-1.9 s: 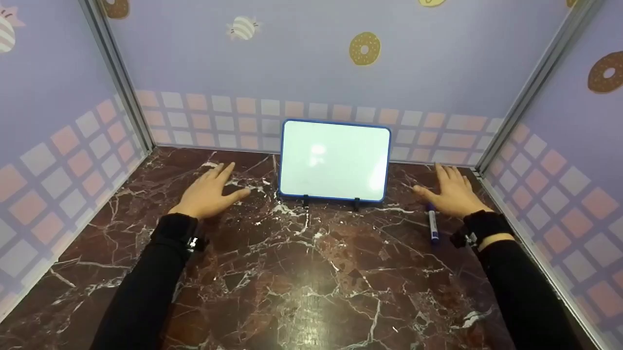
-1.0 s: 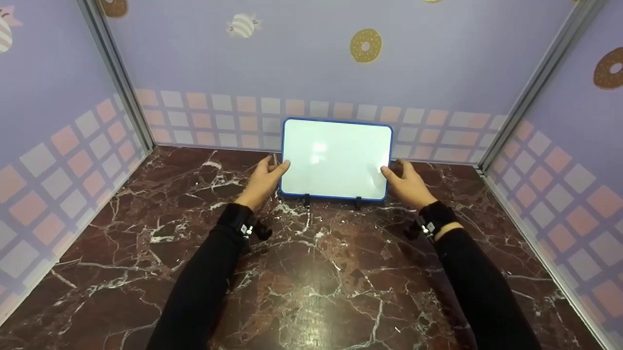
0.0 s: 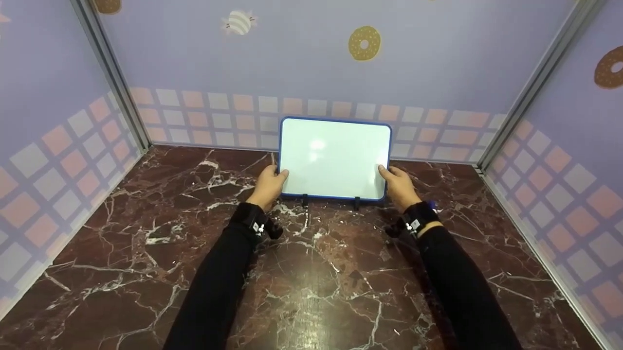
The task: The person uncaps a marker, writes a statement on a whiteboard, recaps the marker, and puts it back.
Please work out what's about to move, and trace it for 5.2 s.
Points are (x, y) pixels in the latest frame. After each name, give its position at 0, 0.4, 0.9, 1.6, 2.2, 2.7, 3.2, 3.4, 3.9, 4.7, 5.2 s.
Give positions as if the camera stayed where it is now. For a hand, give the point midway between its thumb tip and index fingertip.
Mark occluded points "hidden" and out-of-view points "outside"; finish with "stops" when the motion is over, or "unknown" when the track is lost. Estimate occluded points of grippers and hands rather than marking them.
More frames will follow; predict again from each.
blue-framed whiteboard: (335, 158) (336, 159) (336, 158) (336, 159) (335, 162) (335, 165) (335, 170) (335, 172) (334, 176) (336, 184) (337, 188)
left hand: (281, 166) (281, 168) (279, 167) (279, 167) (279, 171) (283, 177) (283, 184) (283, 187) (282, 192) (282, 199) (282, 204)
right hand: (376, 163) (371, 167) (371, 167) (370, 168) (371, 171) (372, 172) (373, 177) (374, 179) (374, 183) (375, 191) (377, 196)

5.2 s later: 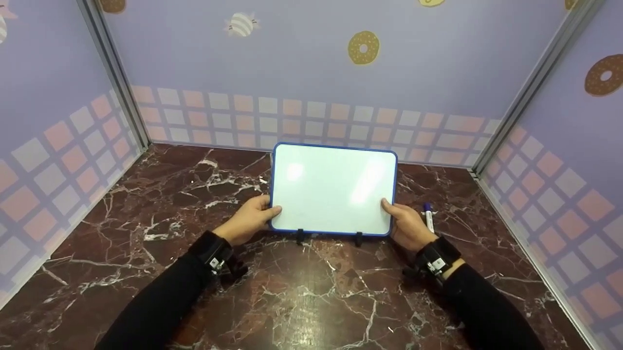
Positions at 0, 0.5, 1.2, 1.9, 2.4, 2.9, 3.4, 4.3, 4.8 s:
right hand: (373, 197) (374, 198) (374, 198) (389, 192) (412, 187) (423, 196) (427, 210) (425, 219) (428, 219)

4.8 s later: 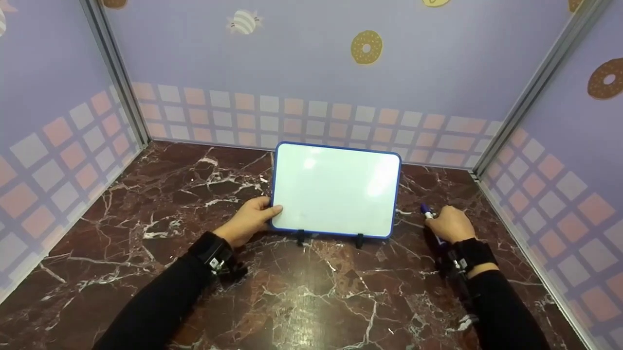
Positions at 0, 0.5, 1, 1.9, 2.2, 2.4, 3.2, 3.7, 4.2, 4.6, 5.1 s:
white and blue marker: (434, 224) (432, 217) (428, 201) (409, 186) (395, 183) (387, 182) (357, 194) (356, 197) (352, 197) stops
blue marker cap: (424, 208) (427, 194) (418, 179) (393, 165) (378, 162) (369, 161) (336, 179) (329, 181) (325, 182) stops
left hand: (280, 203) (281, 204) (280, 203) (260, 160) (279, 153) (294, 153) (327, 167) (333, 180) (330, 182) (326, 185) (325, 185)
right hand: (429, 221) (425, 208) (421, 192) (400, 178) (388, 176) (379, 177) (347, 190) (345, 194) (340, 195) (339, 200) (340, 201)

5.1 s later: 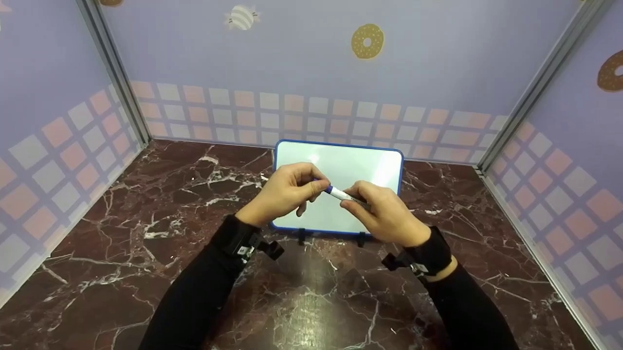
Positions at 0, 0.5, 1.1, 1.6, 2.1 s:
white and blue marker: (349, 198) (348, 198) (349, 197) (349, 197) (384, 180)
blue marker cap: (324, 187) (324, 186) (323, 186) (325, 186) (269, 156)
left hand: (325, 184) (324, 183) (324, 182) (325, 183) (272, 149)
right hand: (340, 199) (339, 199) (340, 198) (342, 200) (376, 185)

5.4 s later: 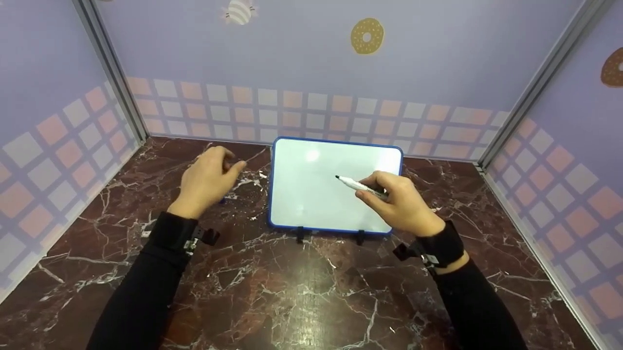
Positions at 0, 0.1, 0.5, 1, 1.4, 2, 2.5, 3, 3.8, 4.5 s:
white and blue marker: (362, 188) (362, 187) (359, 190) (358, 192) (355, 195) (352, 196) (348, 180) (367, 195) (375, 196) (377, 194)
left hand: (236, 158) (246, 158) (294, 167) (334, 182) (339, 189) (337, 189) (325, 175) (341, 190) (338, 185) (276, 158)
right hand: (356, 189) (355, 189) (353, 191) (350, 192) (349, 195) (347, 199) (349, 190) (350, 191) (355, 193) (357, 191)

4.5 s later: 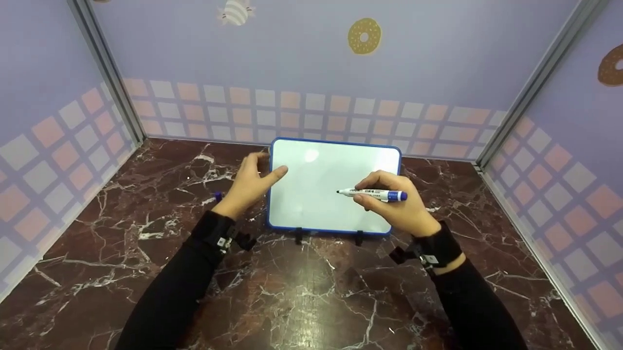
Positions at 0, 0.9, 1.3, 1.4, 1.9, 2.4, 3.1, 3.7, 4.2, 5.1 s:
white and blue marker: (375, 194) (374, 195) (373, 194) (372, 195) (368, 194) (344, 191) (320, 184) (307, 182) stops
left hand: (274, 159) (283, 180) (283, 180) (283, 180) (287, 184) (284, 182) (278, 187) stops
right hand: (355, 192) (354, 193) (353, 193) (353, 194) (349, 192) (326, 188) (302, 181) (293, 177) stops

